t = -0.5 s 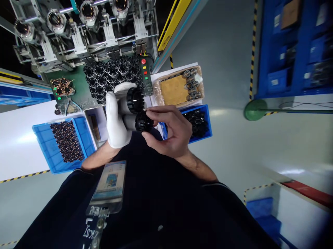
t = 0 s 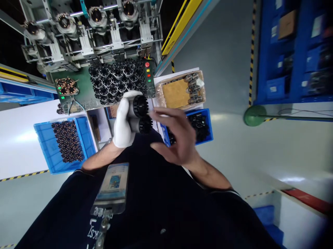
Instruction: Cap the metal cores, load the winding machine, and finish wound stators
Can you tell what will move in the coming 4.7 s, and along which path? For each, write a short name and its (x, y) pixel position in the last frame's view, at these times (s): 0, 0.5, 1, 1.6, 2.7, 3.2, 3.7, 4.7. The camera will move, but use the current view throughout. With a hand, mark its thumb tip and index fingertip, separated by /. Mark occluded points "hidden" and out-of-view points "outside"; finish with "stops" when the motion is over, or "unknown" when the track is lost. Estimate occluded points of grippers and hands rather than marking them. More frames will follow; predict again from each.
pair of metal stator cores: (132, 115) (129, 118) (106, 77) (110, 73) hidden hidden hidden hidden
pair of metal stator cores: hidden hidden hidden hidden hidden (203, 74) (195, 73) (175, 118)
right hand: (146, 143)/(152, 113) (128, 131)/(122, 99) (143, 126)/(139, 122) (141, 126)/(137, 123) (173, 132)/(177, 127) (176, 132)/(178, 126) (176, 131)/(176, 127) (181, 131)/(179, 126)

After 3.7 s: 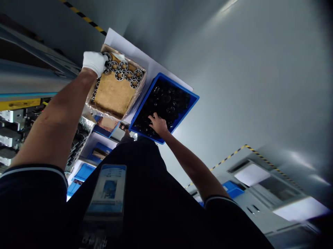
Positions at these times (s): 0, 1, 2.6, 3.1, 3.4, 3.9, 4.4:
pair of metal stator cores: (106, 62) (110, 152) hidden (46, 239) (39, 241) (37, 231) (44, 228)
handful of black plastic end caps: hidden (152, 118) outside outside outside outside (43, 235)
left hand: (109, 64)/(104, 61) (100, 148)/(113, 146) unknown
right hand: (151, 124)/(149, 118) (153, 122)/(150, 117) outside outside (49, 240)/outside outside (60, 237)/outside

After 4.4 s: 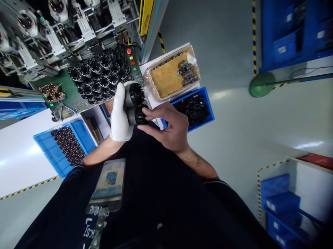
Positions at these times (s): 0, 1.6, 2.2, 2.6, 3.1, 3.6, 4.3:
pair of metal stator cores: (131, 106) (157, 108) (156, 106) (147, 108) (145, 113) (135, 114) (130, 121)
handful of black plastic end caps: hidden hidden (177, 120) (186, 116) (189, 108) (155, 109) (148, 121)
left hand: (119, 77)/(137, 88) (160, 90)/(160, 105) (156, 86)/(160, 103) (146, 88)/(150, 104) (141, 91)/(148, 103) (124, 90)/(136, 97) (124, 110)/(133, 108)
right hand: (137, 124)/(139, 111) (174, 117)/(173, 115) (176, 125)/(174, 121) (188, 119)/(184, 112) (184, 105)/(184, 97) (150, 101)/(145, 99) (137, 118)/(135, 111)

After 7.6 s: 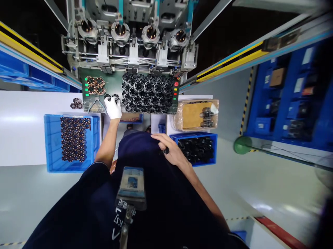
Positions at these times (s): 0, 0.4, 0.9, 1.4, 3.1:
pair of metal stator cores: (112, 99) (114, 83) (114, 78) hidden hidden
handful of black plastic end caps: (166, 150) (167, 147) (173, 142) hidden hidden
left hand: (119, 101)/(116, 98) (119, 86)/(118, 83) (119, 82)/(118, 79) (131, 112)/(131, 109) unknown
right hand: (159, 143)/(150, 137) (160, 141)/(153, 137) (171, 136)/(164, 133) (186, 146)/(190, 145) (234, 152)/(233, 146)

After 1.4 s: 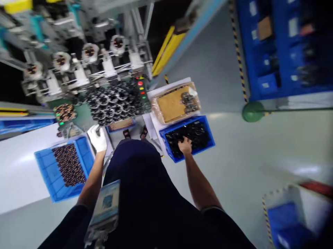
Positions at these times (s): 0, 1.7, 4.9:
right hand: (176, 139)/(180, 137) (207, 137)/(205, 131) (143, 161)/(144, 150)

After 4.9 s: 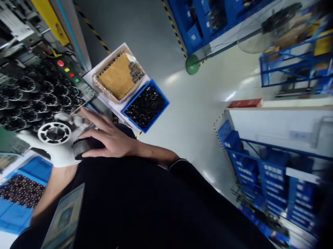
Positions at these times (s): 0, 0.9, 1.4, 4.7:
pair of metal stator cores: (62, 137) (113, 122) (110, 128) hidden
handful of black plastic end caps: hidden (153, 104) (154, 104) (28, 175)
right hand: (84, 150)/(80, 138) (152, 107)/(152, 103) (153, 104)/(151, 102) (29, 194)/outside

